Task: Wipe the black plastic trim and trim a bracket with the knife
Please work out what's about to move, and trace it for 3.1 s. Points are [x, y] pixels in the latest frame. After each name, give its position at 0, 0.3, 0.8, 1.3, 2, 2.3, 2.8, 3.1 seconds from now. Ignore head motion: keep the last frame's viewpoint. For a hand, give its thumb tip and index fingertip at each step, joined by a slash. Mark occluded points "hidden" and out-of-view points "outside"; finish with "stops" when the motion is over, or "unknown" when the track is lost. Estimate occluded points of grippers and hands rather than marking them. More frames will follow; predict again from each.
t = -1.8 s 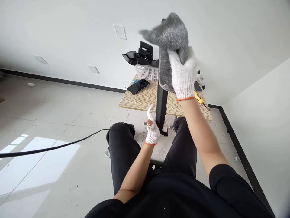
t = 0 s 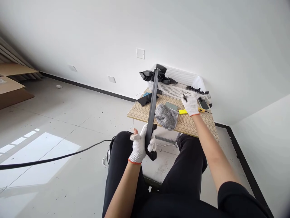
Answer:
smooth black plastic trim: [153, 109] [157, 110] [160, 109] [158, 108] [163, 120] [162, 122] [164, 125] [162, 123]
black caliper: [186, 98] [197, 100] [198, 104] [192, 108] [181, 115] [176, 130] [174, 129] [172, 124]
left hand: [136, 126]/[154, 123] [140, 126]/[158, 126] [142, 126]/[159, 127] [140, 126]/[158, 126] [152, 131]/[162, 141] [153, 132]/[164, 133] [155, 131]/[165, 135] [154, 131]/[163, 132]
right hand: [182, 97]/[182, 98] [199, 97]/[197, 98] [201, 100]/[201, 103] unknown

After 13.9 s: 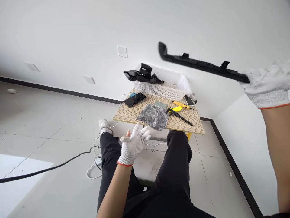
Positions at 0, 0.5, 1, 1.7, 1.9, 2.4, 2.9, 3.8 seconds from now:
black caliper: [179, 116] [179, 116] [179, 116] [176, 102] [174, 101] [169, 100] [167, 100] [169, 103]
ribbed black plastic bracket: hidden hidden [167, 124] [155, 128] [155, 128] [156, 128] [156, 128] hidden
left hand: [129, 128]/[141, 121] [147, 132]/[156, 125] [161, 143]/[156, 132] [153, 140]/[145, 129] [155, 141]/[147, 130] [155, 140]/[149, 131] [154, 139]/[149, 132] unknown

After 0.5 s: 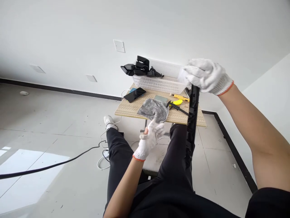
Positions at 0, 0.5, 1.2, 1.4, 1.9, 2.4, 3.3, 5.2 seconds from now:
black caliper: [178, 108] [178, 108] [176, 95] [174, 94] [169, 93] [166, 94] [169, 96] [172, 90]
ribbed black plastic bracket: hidden [167, 118] [156, 122] [156, 122] [157, 122] [157, 122] hidden [167, 111]
left hand: [147, 125]/[156, 118] [162, 135]/[157, 126] [155, 133]/[146, 123] [156, 134]/[148, 124] [156, 133]/[150, 125] [155, 132]/[151, 126] unknown

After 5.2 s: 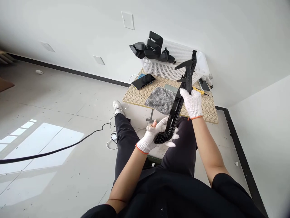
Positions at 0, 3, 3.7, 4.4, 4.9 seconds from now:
black caliper: [188, 79] [179, 108] [171, 118] [170, 123] [171, 124]
ribbed black plastic bracket: [178, 103] [166, 107] stops
left hand: [157, 119]/[172, 117] [161, 125]/[162, 115] [152, 116]/[160, 118] [152, 116]/[160, 117] [150, 116]/[157, 116]
right hand: [179, 90]/[183, 99] [181, 113]/[190, 99] [174, 122]/[176, 108] [176, 125]/[175, 111] [177, 127]/[176, 112]

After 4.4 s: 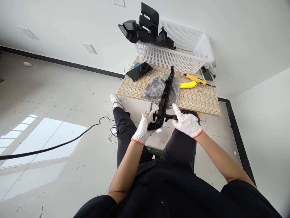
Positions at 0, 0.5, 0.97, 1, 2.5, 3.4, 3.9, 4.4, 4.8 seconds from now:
black caliper: [170, 117] [171, 117] [216, 86] [218, 84] [202, 96] stops
ribbed black plastic bracket: [165, 98] [166, 98] [166, 98] [166, 98] [160, 95] stops
yellow utility knife: [188, 85] [188, 85] [188, 85] [188, 85] [170, 118] [163, 125] stops
left hand: [150, 110]/[159, 111] [148, 110]/[156, 110] [151, 110]/[157, 110] [151, 110]/[157, 110] [127, 114]/[132, 107] [117, 121]/[134, 108] stops
right hand: [176, 118]/[176, 104] [177, 120]/[177, 105] [206, 100]/[211, 89] [211, 98]/[217, 88] [169, 124]/[168, 122] [161, 129]/[159, 124] stops

